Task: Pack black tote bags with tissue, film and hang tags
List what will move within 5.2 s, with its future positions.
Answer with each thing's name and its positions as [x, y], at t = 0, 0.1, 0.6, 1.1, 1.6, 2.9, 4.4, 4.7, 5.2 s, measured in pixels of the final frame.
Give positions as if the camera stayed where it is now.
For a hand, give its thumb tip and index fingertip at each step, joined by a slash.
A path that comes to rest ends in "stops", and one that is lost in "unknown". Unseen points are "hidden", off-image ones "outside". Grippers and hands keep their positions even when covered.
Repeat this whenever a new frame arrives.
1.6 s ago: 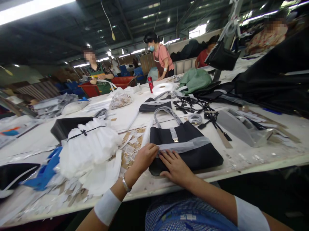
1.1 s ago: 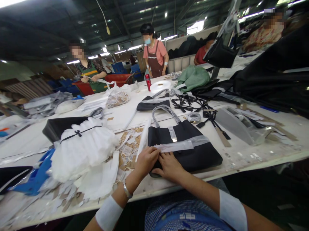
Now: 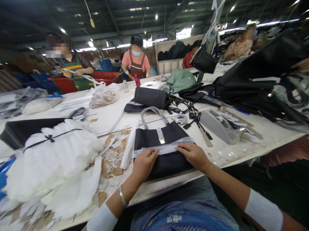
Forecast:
left hand: [156, 156]/[159, 151] [162, 155]/[164, 150] [174, 148]/[175, 148] [172, 140]/[172, 141] [176, 148]/[177, 147] [178, 154]/[182, 147] [178, 155]/[182, 149] [176, 153]/[180, 150] [171, 146]/[172, 140]
right hand: [182, 150]/[175, 149] [182, 148]/[175, 147] [183, 151]/[178, 147] [183, 153]/[176, 148] [184, 153]/[176, 148] [179, 138]/[179, 140] [183, 138]/[187, 136] [187, 136]/[182, 133] [180, 137]/[177, 132]

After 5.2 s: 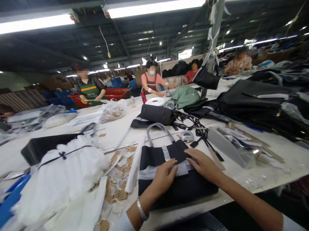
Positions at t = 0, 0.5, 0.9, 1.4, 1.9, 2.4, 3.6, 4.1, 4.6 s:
black tote bag: [171, 171] [171, 171] [170, 168] [169, 162] [169, 162] [169, 163] [169, 163] [167, 157] [167, 157]
translucent film strip: [169, 169] [190, 164] stops
left hand: [178, 168]/[179, 161] [155, 126]/[155, 125] [156, 130]/[155, 129] [155, 124]/[156, 125] [155, 122]/[156, 123] [151, 123]/[154, 121] [151, 124]/[153, 121] [156, 119]/[158, 120] [155, 119]/[155, 122]
right hand: [188, 158]/[183, 151] [185, 159]/[180, 156] [165, 134]/[164, 129] [162, 127]/[162, 128] [161, 132]/[161, 130] [163, 124]/[160, 128] [158, 122]/[156, 126] [160, 118]/[158, 120] [175, 124]/[174, 125]

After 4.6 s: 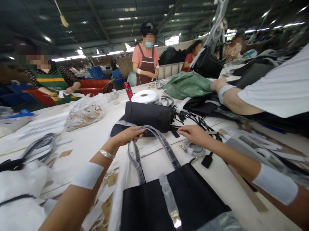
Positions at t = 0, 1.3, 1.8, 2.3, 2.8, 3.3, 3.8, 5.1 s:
black tote bag: [174, 207] outside outside outside [203, 230] outside outside outside
coiled film-wrapped strap: [195, 148] [174, 168] [182, 174] [173, 179] [175, 172] [174, 173] [172, 181] [180, 202]
white and brown paper strip: hidden hidden hidden hidden [265, 133] [267, 133] [239, 148] [163, 180]
left hand: [147, 129]/[147, 133] [156, 150]/[152, 142] [159, 157]/[156, 151] [160, 160]/[155, 153] [161, 157]/[156, 152] [160, 157]/[157, 150] [161, 162]/[159, 154] [166, 185]/[165, 171]
right hand: [178, 133]/[176, 134] [154, 163]/[150, 158] [163, 166]/[157, 169] [268, 153]/[251, 153] [264, 142]/[265, 140] [276, 137]/[270, 136] [248, 158]/[238, 153] [168, 203]/[163, 191]

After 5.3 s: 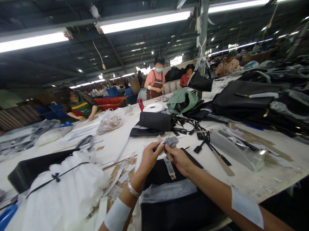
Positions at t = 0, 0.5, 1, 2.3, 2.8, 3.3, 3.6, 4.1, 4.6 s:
black tote bag: [174, 190] [174, 193] [175, 192] [180, 191] [183, 186] [185, 185] [185, 184] [185, 185] [177, 189]
coiled film-wrapped strap: [168, 142] [168, 143] [169, 143] [168, 144] [166, 147] [166, 146] [164, 147] [167, 144] [171, 144]
left hand: [163, 145]/[164, 142] [163, 146]/[162, 144] [165, 148]/[164, 146] [165, 152]/[164, 146] [165, 152]/[163, 150] [166, 152]/[164, 149] [167, 153]/[163, 149] [167, 151]/[165, 149] [169, 152]/[167, 148]
right hand: [165, 145]/[163, 148] [166, 147]/[164, 150] [166, 150]/[164, 147] [167, 150]/[165, 150] [237, 143]/[238, 143] [252, 144]/[256, 145] [271, 148]/[269, 150] [251, 159]/[250, 161] [171, 149]/[170, 154]

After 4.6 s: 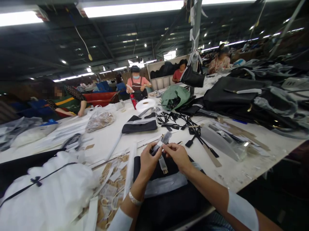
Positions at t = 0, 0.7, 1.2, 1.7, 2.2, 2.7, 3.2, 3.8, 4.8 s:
black tote bag: [168, 185] [168, 186] [169, 182] [169, 176] [171, 182] [173, 187] [173, 185] [171, 178] [170, 179]
coiled film-wrapped strap: [164, 139] [164, 141] [164, 138] [150, 134] [152, 137] stops
black leather hang tag: [189, 143] [189, 143] [189, 143] [189, 143] [189, 143] [189, 143] [185, 135] [163, 142] [162, 146]
left hand: [161, 148]/[159, 144] [159, 148]/[159, 147] [161, 146]/[160, 144] [148, 130]/[147, 125] [150, 179]/[149, 165] [169, 156]/[171, 151] [171, 143]/[170, 143] [168, 142]/[167, 142] [162, 147]/[161, 146]
right hand: [163, 145]/[162, 149] [159, 146]/[164, 155] [162, 142]/[161, 139] [179, 139]/[177, 137] [188, 163]/[186, 153] [195, 149]/[190, 148] [192, 137]/[189, 137] [174, 143]/[173, 146] [177, 138]/[176, 138]

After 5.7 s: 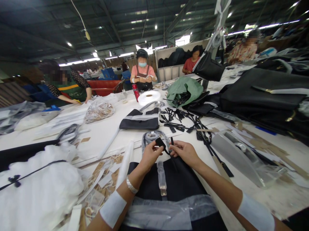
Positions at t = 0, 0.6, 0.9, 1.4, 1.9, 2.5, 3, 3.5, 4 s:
black leather hang tag: [160, 143] [161, 148] [169, 138] [171, 150] [169, 152] [167, 146] [172, 146] [175, 143] [172, 146]
left hand: [165, 147]/[165, 144] [167, 148]/[165, 140] [178, 139]/[178, 136] [172, 150]/[171, 150] [167, 152]/[168, 152] [168, 147]/[163, 137] [167, 142]/[167, 140] [170, 146]/[170, 142] [168, 145]/[168, 140]
right hand: [170, 147]/[168, 145] [181, 141]/[178, 136] [176, 140]/[175, 128] [182, 149]/[182, 151] [176, 151]/[176, 155] [167, 148]/[167, 149] [174, 143]/[172, 145] [174, 147]/[173, 143] [174, 147]/[172, 146]

